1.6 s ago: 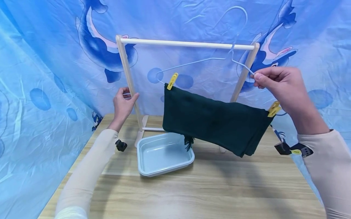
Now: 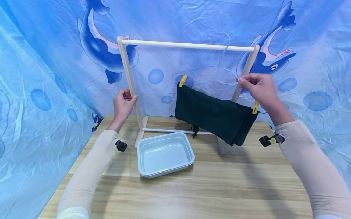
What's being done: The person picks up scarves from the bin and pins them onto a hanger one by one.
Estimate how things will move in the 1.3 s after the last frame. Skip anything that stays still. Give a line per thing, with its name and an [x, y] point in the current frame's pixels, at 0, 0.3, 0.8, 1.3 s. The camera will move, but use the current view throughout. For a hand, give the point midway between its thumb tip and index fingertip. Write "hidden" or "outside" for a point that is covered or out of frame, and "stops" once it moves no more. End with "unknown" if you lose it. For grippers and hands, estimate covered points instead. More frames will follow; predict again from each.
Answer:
light blue hanger with dark green scarf pinned on: [216, 113] [214, 116] [211, 117] [209, 116]
right hand: [238, 79] [234, 83] [231, 87] [230, 89]

